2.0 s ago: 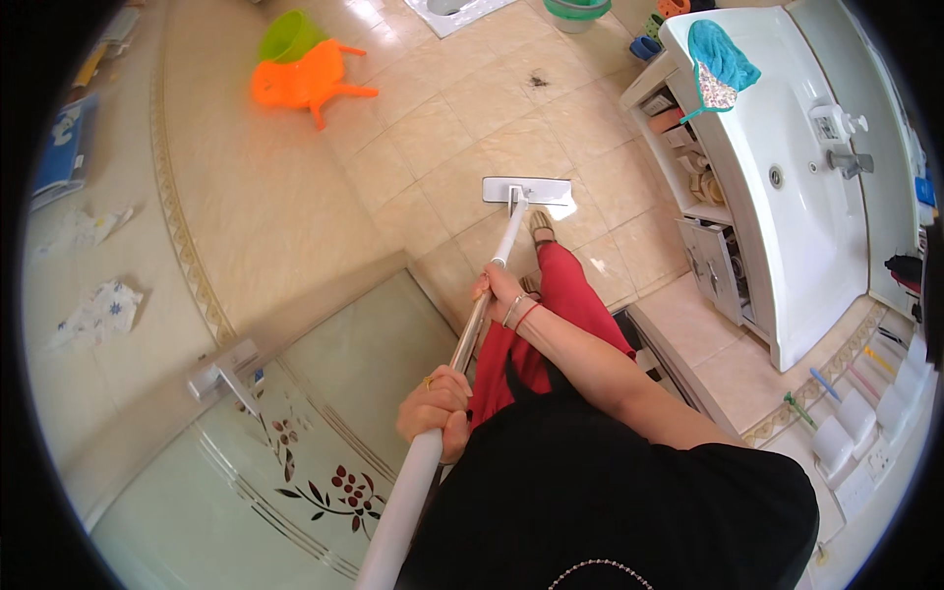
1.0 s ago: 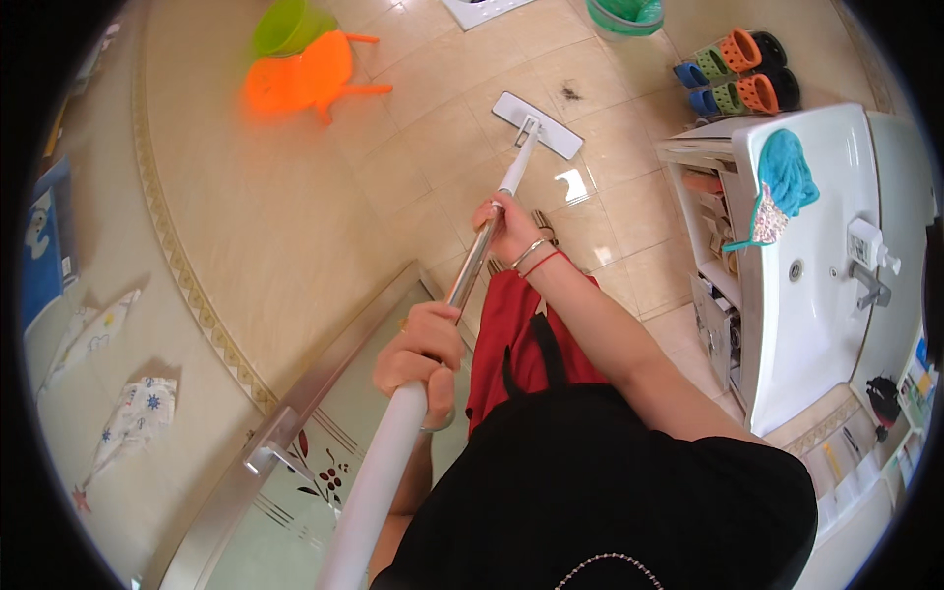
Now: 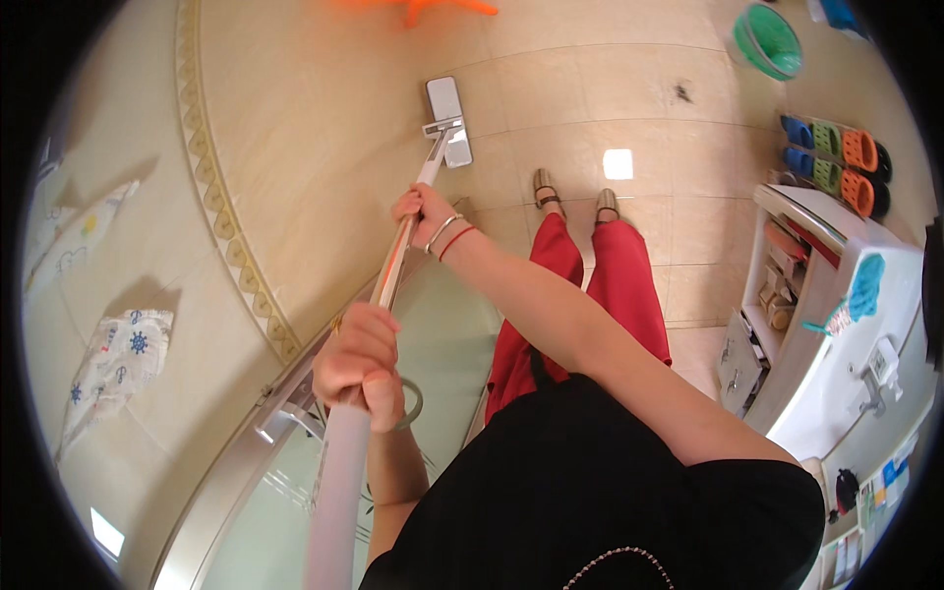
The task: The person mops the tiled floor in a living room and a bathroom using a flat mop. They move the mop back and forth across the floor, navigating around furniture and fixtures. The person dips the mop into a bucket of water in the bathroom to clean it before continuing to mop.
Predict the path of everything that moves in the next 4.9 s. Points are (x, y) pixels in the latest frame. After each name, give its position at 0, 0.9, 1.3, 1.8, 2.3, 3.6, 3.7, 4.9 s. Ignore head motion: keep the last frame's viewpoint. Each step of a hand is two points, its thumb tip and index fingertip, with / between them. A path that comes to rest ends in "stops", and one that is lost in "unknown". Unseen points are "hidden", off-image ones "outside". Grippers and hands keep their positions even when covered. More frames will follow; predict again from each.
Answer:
white flat mop with metal pole: (395, 263) (404, 241) (536, 217) (690, 199) (746, 192) (386, 106) (389, 101) (773, 135)
left hand: (377, 358)/(379, 377) (374, 301)/(375, 323) (627, 317)/(581, 337) (817, 329)/(793, 332) (872, 314)/(844, 308) (358, 79)/(332, 107) (367, 72)/(336, 101) (869, 256)/(873, 235)
right hand: (407, 183)/(416, 194) (419, 175)/(430, 183) (516, 150)/(530, 160) (638, 132)/(653, 148) (686, 127)/(699, 144) (405, 84)/(417, 89) (409, 81)/(421, 86) (727, 88)/(727, 107)

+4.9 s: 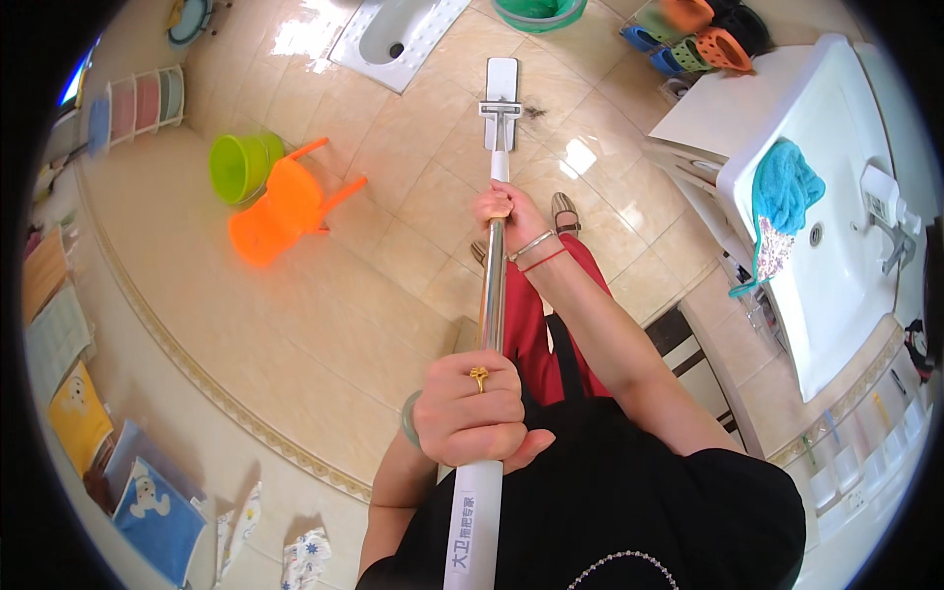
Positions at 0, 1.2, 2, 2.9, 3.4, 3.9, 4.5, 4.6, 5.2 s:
white flat mop with metal pole: (494, 277) (435, 376) (489, 353) (518, 306) (590, 200) (524, 189) (433, 295) (429, 304) (548, 324)
left hand: (546, 416)/(501, 433) (429, 514)/(415, 497) (528, 528)/(499, 504) (502, 441)/(464, 435) (609, 314)/(569, 329) (490, 252)/(479, 280) (368, 377)/(376, 394) (367, 388)/(375, 402) (510, 418)/(487, 421)
right hand: (493, 178)/(505, 196) (446, 293)/(453, 297) (485, 259)/(486, 266) (543, 224)/(546, 237) (592, 135)/(599, 144) (552, 128)/(551, 131) (467, 220)/(462, 224) (460, 230)/(457, 234) (573, 267)/(575, 277)

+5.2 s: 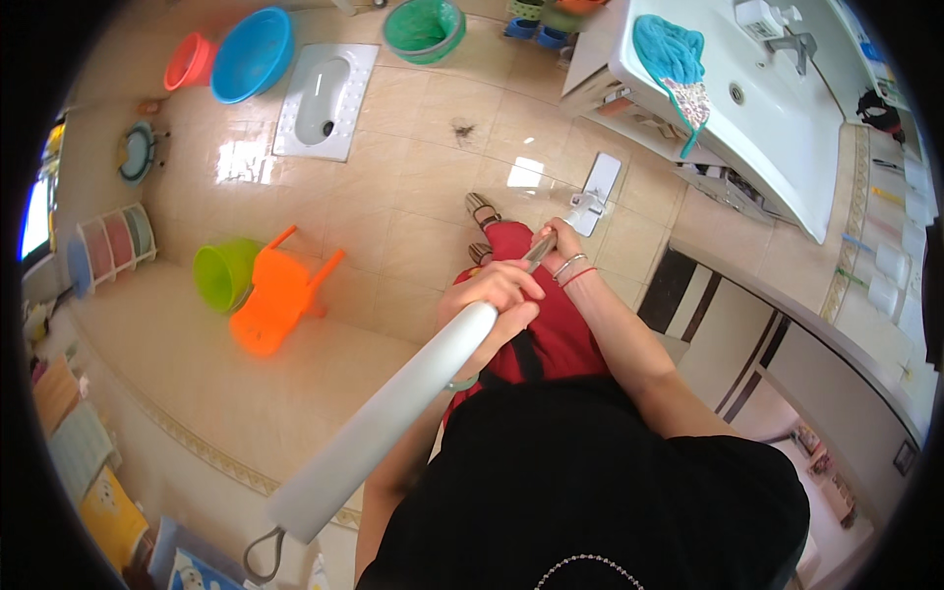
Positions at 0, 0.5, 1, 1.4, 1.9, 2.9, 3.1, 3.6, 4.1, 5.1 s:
white flat mop with metal pole: (538, 252) (431, 221) (371, 200) (437, 185) (325, 236) (170, 276) (150, 271) (91, 266) (91, 217) (60, 183)
left hand: (528, 307)/(507, 320) (383, 246)/(367, 267) (329, 235)/(303, 258) (387, 207)/(364, 227) (256, 277)/(249, 297) (84, 360)/(104, 349) (88, 317)/(101, 327) (55, 321)/(65, 317) (71, 266)/(75, 260) unknown
right hand: (546, 220)/(551, 226) (460, 189)/(466, 191) (398, 163)/(403, 168) (462, 159)/(464, 160) (368, 189)/(371, 193) (227, 217)/(231, 218) (192, 228)/(192, 229) (115, 221)/(118, 227) (104, 173)/(107, 175) (79, 171)/(80, 171)

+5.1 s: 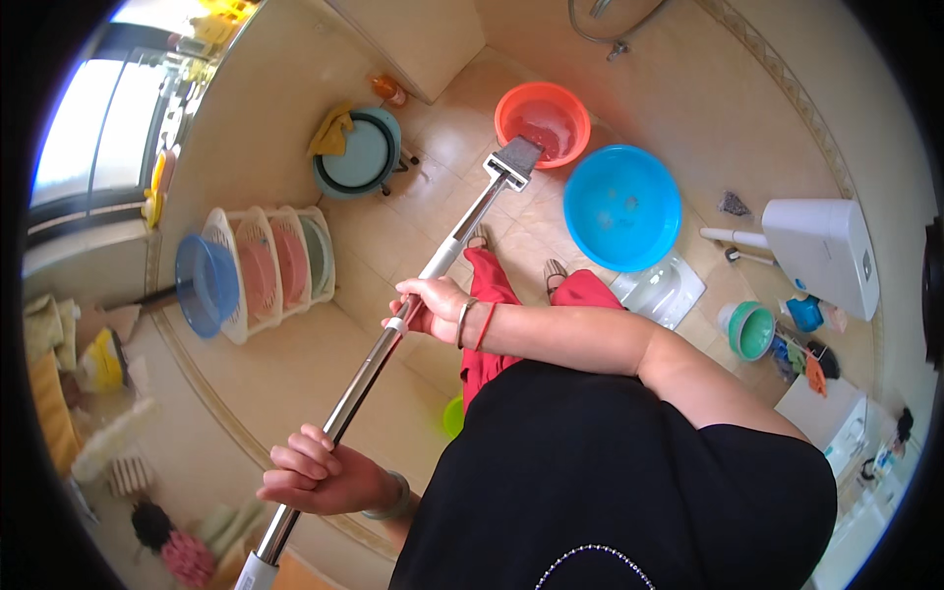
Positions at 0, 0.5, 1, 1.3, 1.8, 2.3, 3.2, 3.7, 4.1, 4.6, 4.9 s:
white flat mop with metal pole: (386, 342) (424, 158) (452, 119) (478, 91) (504, 95) (486, 90) (477, 107) (486, 82) (493, 101) (485, 109) (484, 93)
left hand: (258, 496)/(310, 485) (375, 157)/(377, 153) (442, 64)/(422, 100) (514, 18)/(484, 48) (526, 41)/(507, 54) (508, 37)/(479, 51) (480, 37)/(450, 56) (494, 30)/(469, 50) (520, 23)/(486, 46) (501, 33)/(469, 58) (496, 42)/(472, 55)
right hand: (401, 284)/(407, 289) (457, 145)/(458, 148) (488, 117)/(491, 122) (504, 105)/(504, 108) (512, 105)/(511, 110) (507, 107)/(505, 110) (517, 124)/(517, 131) (505, 99)/(499, 104) (515, 122)/(516, 128) (516, 127)/(516, 131) (502, 112)/(501, 112)

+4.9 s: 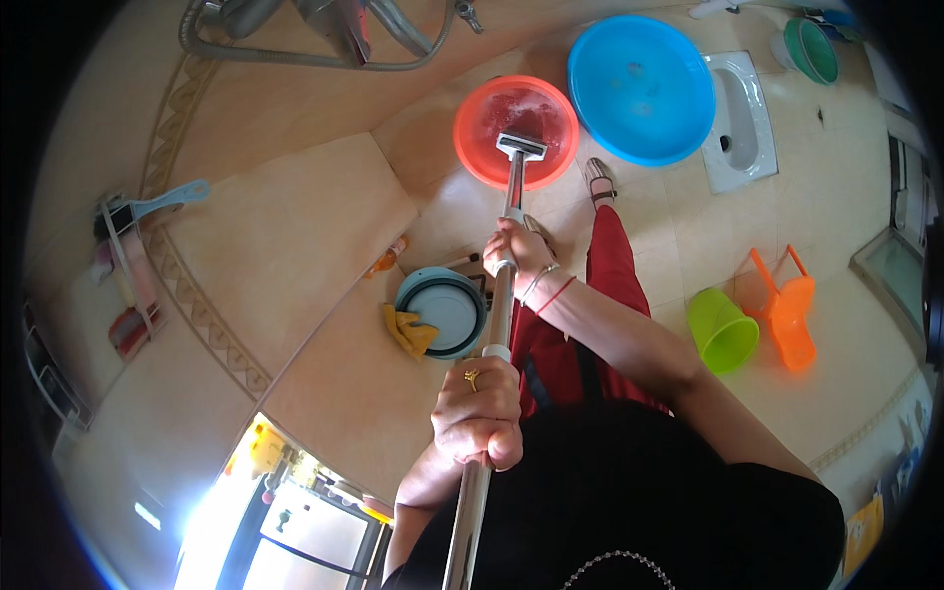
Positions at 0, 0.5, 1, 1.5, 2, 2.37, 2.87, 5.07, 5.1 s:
white flat mop with metal pole: (501, 305) (508, 279) (508, 270) (496, 309) (500, 277) (506, 272) (481, 310) (383, 454) (383, 455)
left hand: (512, 426)/(502, 424) (529, 414)/(510, 418) (492, 440)/(482, 432) (505, 419)/(490, 422) (496, 433)/(492, 430) (518, 447)/(496, 448) (475, 410)/(470, 416) outside outside
right hand: (497, 221)/(497, 223) (502, 189)/(508, 193) (512, 160)/(519, 165) (497, 225)/(496, 227) (498, 185)/(506, 189) (510, 157)/(516, 163) (487, 218)/(486, 223) (453, 222)/(457, 225) (453, 222)/(458, 225)

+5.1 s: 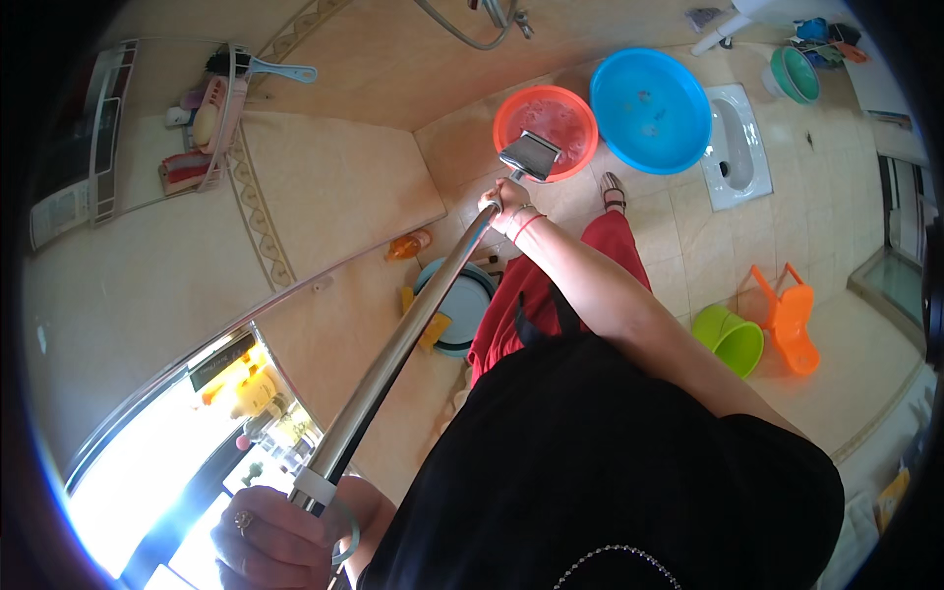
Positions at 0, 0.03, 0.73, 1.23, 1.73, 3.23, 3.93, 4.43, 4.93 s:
white flat mop with metal pole: (413, 324) (413, 325) (436, 349) (484, 396) (485, 400) (449, 438) (486, 542) (721, 394) (685, 342)
left hand: outside/(282, 574) outside/(280, 573) outside/(374, 574) outside (484, 559)/(464, 548) (420, 572)/(423, 534) outside (709, 533)/(696, 502) (752, 380)/(747, 385)
right hand: (491, 180)/(494, 183) (491, 180)/(495, 183) (495, 193)/(496, 200) (507, 227)/(503, 240) (496, 273)/(492, 290) (460, 337)/(451, 355) (504, 422)/(503, 432) (746, 299)/(738, 303) (700, 291)/(697, 292)

